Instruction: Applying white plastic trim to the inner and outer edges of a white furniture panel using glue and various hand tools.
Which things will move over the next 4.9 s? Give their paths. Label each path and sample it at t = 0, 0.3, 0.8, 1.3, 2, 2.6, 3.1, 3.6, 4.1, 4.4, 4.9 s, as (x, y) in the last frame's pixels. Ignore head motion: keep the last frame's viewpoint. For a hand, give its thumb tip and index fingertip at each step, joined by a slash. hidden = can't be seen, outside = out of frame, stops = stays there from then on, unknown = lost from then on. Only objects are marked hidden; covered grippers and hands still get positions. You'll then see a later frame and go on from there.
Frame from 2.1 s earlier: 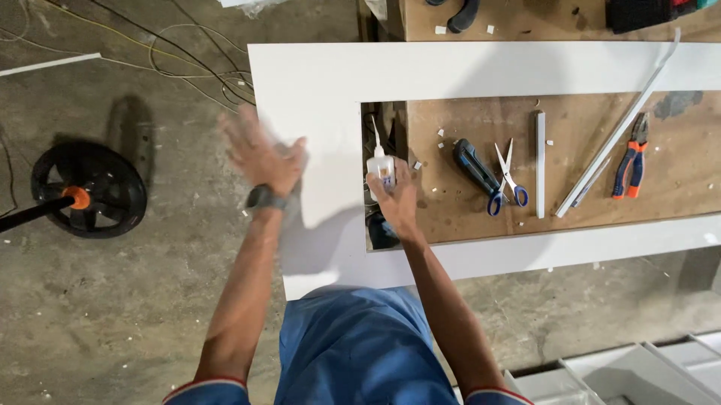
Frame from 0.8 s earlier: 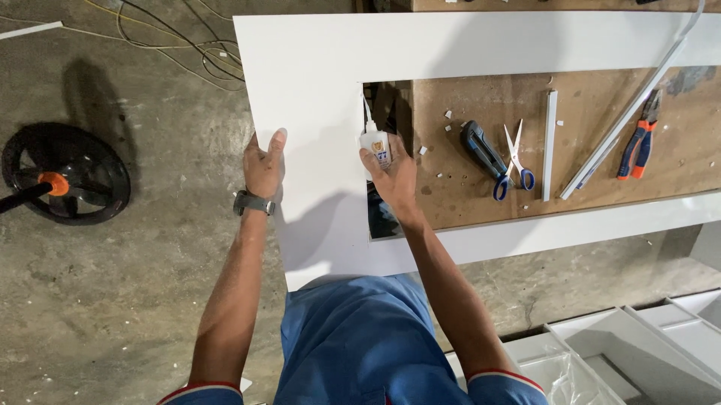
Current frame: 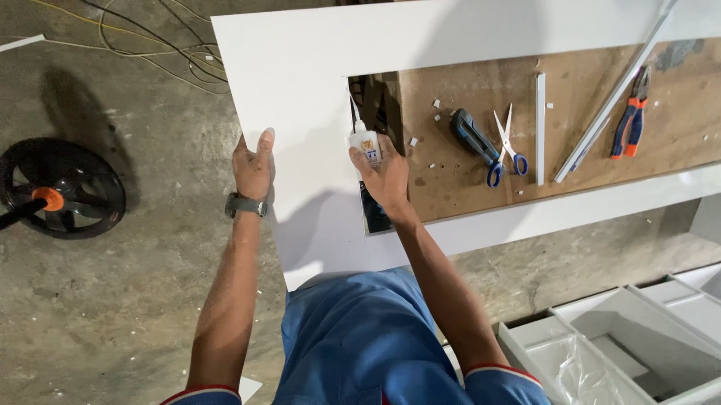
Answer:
white frame-shaped furniture panel: (310, 155) (307, 151) (303, 147) (303, 144) (306, 140) (305, 140) (304, 143) (296, 148) (300, 147) stops
white glue bottle with nozzle: (365, 147) (367, 148) (373, 157) (390, 202) (389, 203) (392, 206) (410, 234) (389, 238) (383, 238) stops
left hand: (270, 136)/(257, 122) (268, 130)/(253, 121) (267, 127)/(258, 118) (264, 123)/(249, 120) (268, 122)/(248, 113) (266, 123)/(254, 115) (265, 135)/(239, 128) (264, 187)/(255, 185) (267, 185)/(264, 183) (270, 185)/(270, 182) (273, 186)/(272, 180)
right hand: (353, 151)/(366, 145) (353, 154)/(366, 147) (354, 162)/(367, 154) (371, 211)/(384, 192) (366, 215)/(381, 196) (366, 216)/(381, 198) (387, 246)/(399, 224) (364, 249)/(374, 229) stops

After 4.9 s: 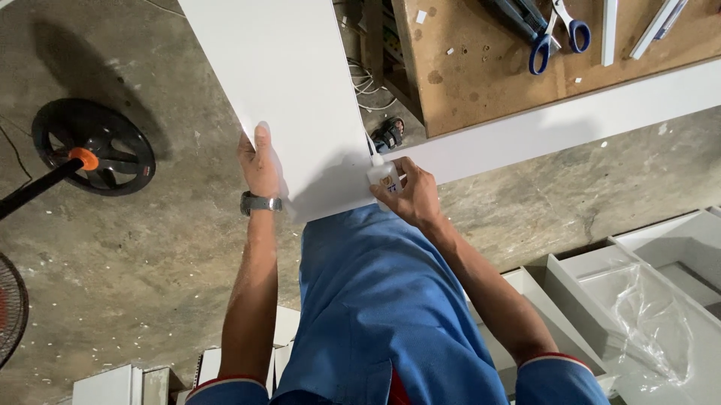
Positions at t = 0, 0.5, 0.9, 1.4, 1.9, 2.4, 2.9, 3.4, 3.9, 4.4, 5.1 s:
white frame-shaped furniture panel: (293, 77) (294, 75) (280, 56) (296, 68) (289, 57) (280, 62) (266, 83) (237, 69) (238, 96) (234, 81) (225, 87)
white glue bottle with nozzle: (384, 178) (420, 174) (439, 172) (451, 161) (449, 157) (474, 117) (529, 38) (461, 57) stops
left hand: (261, 128)/(265, 122) (363, 156)/(351, 124) (348, 118)/(324, 80) outside outside outside (120, 19)/(162, 22) outside outside outside outside
right hand: (372, 189)/(386, 167) (408, 179)/(424, 155) (430, 176)/(441, 149) (442, 166)/(455, 144) (440, 161)/(452, 141) (459, 124)/(487, 104) (511, 38)/(564, 27) (412, 70)/(458, 63) (187, 38)/outside (204, 35)/outside (237, 94)/(298, 69)

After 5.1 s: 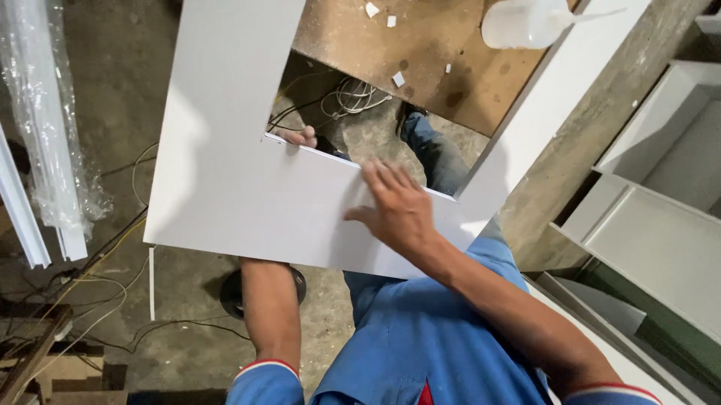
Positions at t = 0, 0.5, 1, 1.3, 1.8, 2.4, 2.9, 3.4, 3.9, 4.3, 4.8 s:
white frame-shaped furniture panel: (327, 208) (315, 211) (307, 205) (301, 206) (281, 202) (287, 190) (291, 186) (297, 179) (298, 166) (308, 153) (310, 157)
left hand: (231, 138)/(283, 133) (259, 147)/(305, 142) (315, 156)/(355, 151) (342, 172)/(377, 163) (276, 201)/(305, 182) (250, 226)/(260, 198) (242, 227)/(245, 198) (243, 219)/(254, 191) (251, 203)/(264, 182) (250, 193)/(244, 185) (207, 69)/(109, 76)
right hand: (343, 218)/(365, 162) (395, 226)/(415, 185) (437, 228)/(442, 204) (432, 228)/(440, 206) (397, 235)/(407, 173) (382, 222)/(368, 158) (320, 195)/(294, 106) (289, 145)/(245, 88) (282, 75)/(254, 73) (280, 42)/(264, 55) (294, 56)/(255, 61)

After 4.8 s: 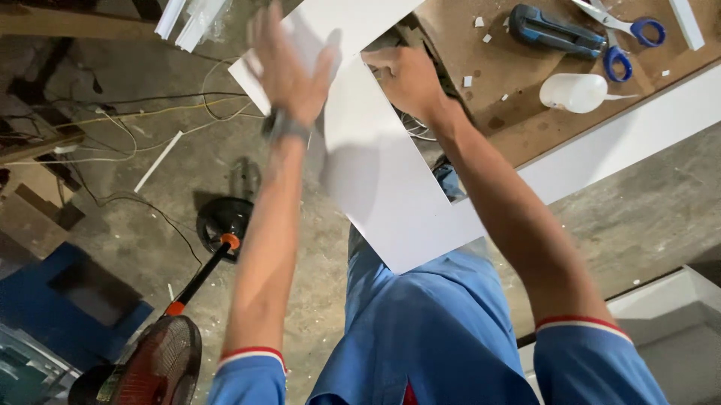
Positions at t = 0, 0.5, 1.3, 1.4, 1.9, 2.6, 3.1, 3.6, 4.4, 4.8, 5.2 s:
white frame-shaped furniture panel: (358, 146) (353, 159) (352, 170) (350, 172) (339, 167) (322, 181) (358, 194) (358, 183) (365, 168) (370, 163) (364, 159)
left hand: (330, 43)/(266, 9) (351, 69)/outside (325, 67)/(268, 1) (325, 68)/outside (321, 75)/(267, 0) (306, 91)/(246, 10) (382, 189)/(387, 176) (340, 109)/(298, 60) (343, 80)/(293, 23) (333, 79)/(300, 32) (331, 78)/(302, 35)
right hand: (393, 70)/(365, 58) (446, 177)/(433, 154) (440, 230)/(437, 211) (437, 223)/(435, 207) (393, 201)/(389, 149) (419, 236)/(399, 199) (516, 245)/(529, 230) (505, 218)/(491, 214) (421, 150)/(417, 144) (366, 105)/(366, 94) (367, 74)/(363, 86)

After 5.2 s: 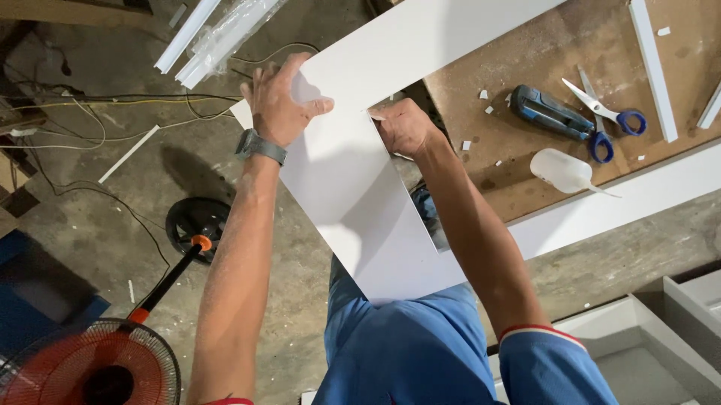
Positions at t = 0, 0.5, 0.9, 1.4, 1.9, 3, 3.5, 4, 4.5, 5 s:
white frame-shaped furniture panel: (355, 194) (351, 193) (350, 195) (341, 192) (327, 191) (313, 182) stops
white glue bottle with nozzle: (561, 171) (561, 171) (561, 171) (561, 171) (561, 171) (508, 187) (499, 196) (300, 221) (279, 215) (282, 209)
blue-handled scissors: (598, 110) (598, 110) (598, 110) (598, 110) (598, 110) (551, 126) (568, 126) (393, 133) (357, 131) (350, 129)
left hand: (332, 107)/(310, 58) (332, 110)/(311, 60) (330, 109)/(310, 61) (350, 114)/(288, 38) (348, 109)/(279, 43) (509, 199)/(482, 155) (506, 202)/(489, 169) (325, 210)/(296, 192) (303, 208)/(275, 189) (305, 204)/(277, 184)
right hand: (368, 108)/(361, 117) (366, 118)/(358, 118) (368, 113)/(356, 114) (371, 136)/(372, 126) (516, 227)/(561, 219) (550, 171)/(576, 119) (549, 165)/(582, 136) (454, 149)/(428, 140) (386, 146)/(356, 114) (380, 146)/(348, 113)

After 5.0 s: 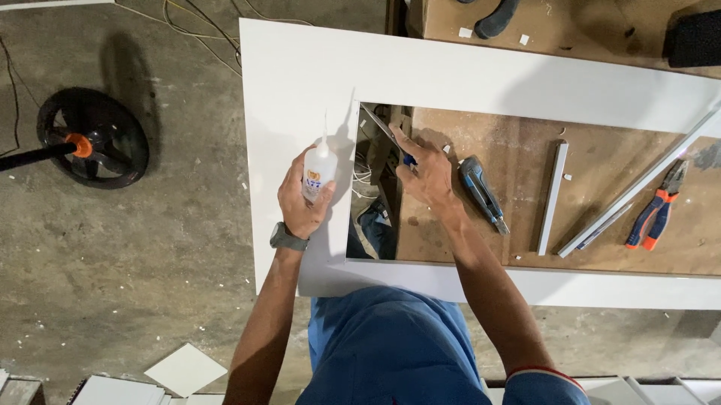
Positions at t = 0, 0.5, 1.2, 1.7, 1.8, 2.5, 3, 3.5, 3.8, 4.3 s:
white frame-shaped furniture panel: (300, 171) (300, 171) (300, 171) (300, 171) (300, 171) (300, 171) (324, 162) (286, 170) (263, 177) (293, 159)
white glue bottle with nozzle: (318, 172) (317, 168) (302, 167) (419, 210) (449, 223) (459, 233) stops
blue-handled scissors: (394, 138) (390, 141) (411, 143) (479, 195) (488, 211) (481, 224) stops
orange and blue pliers: (659, 205) (659, 205) (659, 205) (659, 205) (659, 205) (659, 205) (659, 205) (659, 205) (659, 205) (677, 237)
left hand: (334, 180)/(312, 148) (332, 175)/(317, 145) (312, 171)/(304, 147) (426, 222)/(417, 194) (451, 234)/(447, 206) (412, 218)/(410, 188) (403, 134)/(379, 40) (382, 115)/(378, 23) (370, 124)/(372, 45) (295, 153)/(269, 148)
right hand: (406, 165)/(398, 125) (397, 170)/(386, 124) (407, 168)/(416, 130) (461, 214)/(487, 191) (476, 226)/(496, 208) (509, 224)/(544, 210) (487, 265)/(515, 251) (473, 248)/(507, 242) (587, 281)/(616, 282) (658, 246)/(645, 243)

